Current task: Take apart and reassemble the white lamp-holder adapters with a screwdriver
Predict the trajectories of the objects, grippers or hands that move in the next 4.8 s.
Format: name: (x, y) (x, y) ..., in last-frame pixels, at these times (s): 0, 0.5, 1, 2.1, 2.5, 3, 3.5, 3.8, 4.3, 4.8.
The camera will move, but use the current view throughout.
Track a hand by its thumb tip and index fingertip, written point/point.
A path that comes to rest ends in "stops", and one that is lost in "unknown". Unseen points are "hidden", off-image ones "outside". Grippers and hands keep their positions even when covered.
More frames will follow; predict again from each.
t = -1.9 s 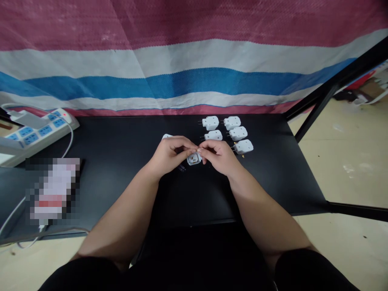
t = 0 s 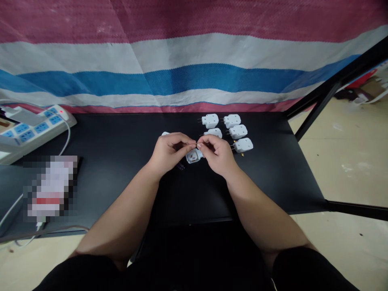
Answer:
white adapter base housing: (193, 156) (193, 156) (193, 156) (193, 156) (193, 156) (192, 156) (192, 151) (191, 147) (189, 138) (192, 143)
left hand: (197, 146)/(196, 145) (196, 147)/(197, 148) (192, 143)/(190, 143) (191, 144)/(190, 142) (182, 141)/(181, 140) (188, 165)/(193, 153) (196, 151)/(193, 137) (196, 137)/(188, 141) (184, 128)/(191, 132) (194, 134)/(195, 140)
right hand: (198, 144)/(198, 148) (194, 145)/(197, 148) (199, 143)/(199, 146) (200, 143)/(199, 146) (202, 145)/(202, 148) (199, 150)/(199, 152) (198, 148)/(196, 150) (199, 144)/(199, 147) (202, 142)/(205, 144) (201, 142)/(196, 140)

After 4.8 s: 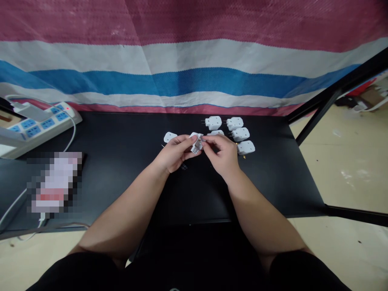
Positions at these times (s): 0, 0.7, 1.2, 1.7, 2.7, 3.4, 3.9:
metal plug pin with terminal: (202, 141) (203, 143) (203, 146) (205, 151) (205, 151) (203, 144) (204, 144)
left hand: (199, 135)/(199, 141) (202, 140)/(201, 144) (202, 140)/(199, 146) (196, 134)/(188, 135) (190, 132)/(194, 131) (200, 140)/(199, 137) (203, 146)/(203, 137)
right hand: (204, 142)/(200, 141) (207, 144)/(205, 146) (206, 146)/(204, 146) (220, 154)/(218, 156) (210, 148)/(210, 149) (204, 145)/(201, 144) (202, 146)/(204, 149)

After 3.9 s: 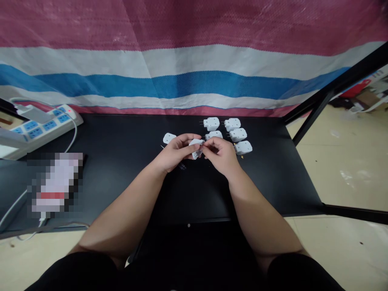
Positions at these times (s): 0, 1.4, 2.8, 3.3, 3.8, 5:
white adapter base housing: (196, 148) (184, 138) (190, 138) (192, 139) (192, 142) (195, 145)
left hand: (201, 146)/(201, 138) (186, 132)/(188, 130) (191, 137)/(188, 131) (194, 143)/(191, 133) (195, 147)/(193, 135) (197, 148)/(196, 139)
right hand: (200, 147)/(203, 149) (202, 155)/(199, 153) (204, 139)/(207, 140) (203, 140)/(205, 140) (202, 142)/(205, 143) (202, 147)/(210, 148)

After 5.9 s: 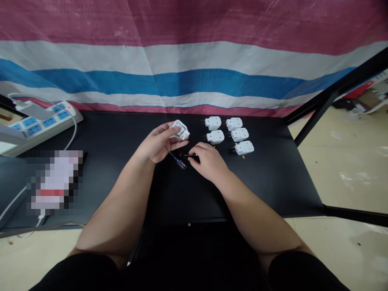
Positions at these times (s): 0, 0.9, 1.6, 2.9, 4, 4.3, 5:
white adapter base housing: (180, 131) (185, 141) (193, 148) (197, 149) (197, 151) (197, 151) (201, 146)
metal plug pin with terminal: (189, 155) (203, 163) (202, 151) (200, 144) hidden hidden hidden
left hand: (181, 127)/(180, 125) (190, 144)/(184, 130) (198, 146)/(196, 141) (197, 156)/(198, 141) (193, 155)/(199, 144) (194, 155)/(199, 145) (199, 160)/(204, 134)
right hand: (190, 157)/(186, 155) (202, 154)/(200, 147) (209, 149)/(210, 139) (201, 144)/(202, 142) (201, 144)/(206, 147) (200, 145)/(206, 146) (207, 139)/(206, 136)

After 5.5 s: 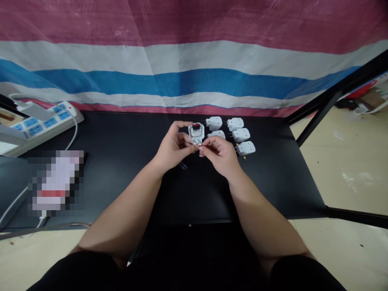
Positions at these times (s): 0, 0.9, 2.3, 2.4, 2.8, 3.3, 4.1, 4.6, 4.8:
white adapter base housing: (196, 134) (198, 136) (200, 138) (200, 138) (197, 145) (196, 151) (193, 154) stops
white adapter cover: (169, 137) (169, 137) (169, 137) (169, 137) (169, 137) (173, 138) (175, 136) (193, 151) (193, 153)
left hand: (200, 148)/(192, 126) (201, 151)/(194, 126) (201, 153)/(201, 130) (201, 153)/(200, 129) (192, 154)/(201, 135) (178, 139)/(180, 128) (177, 141)/(176, 136) (189, 159)/(197, 148) (189, 160)/(197, 151)
right hand: (198, 147)/(202, 146) (200, 145)/(202, 144) (196, 149)/(202, 148) (196, 149)/(201, 147) (198, 150)/(204, 138) (195, 159)/(196, 147) (195, 161)/(193, 151) (193, 163)/(197, 142) (193, 164)/(197, 141)

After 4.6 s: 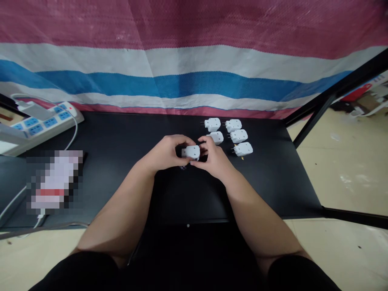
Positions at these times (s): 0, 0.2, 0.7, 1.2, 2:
white adapter base housing: (192, 155) (192, 156) (191, 156) (192, 156) (205, 154)
white adapter cover: (192, 151) (191, 153) (190, 154) (191, 153) (204, 152)
left hand: (188, 159)/(195, 149) (188, 160)/(195, 151) (189, 162)/(193, 154) (188, 161)/(188, 153) (202, 155)/(196, 151)
right hand: (191, 164)/(196, 142) (192, 164)/(195, 142) (191, 161)/(194, 151) (192, 160)/(194, 153) (201, 160)/(198, 147)

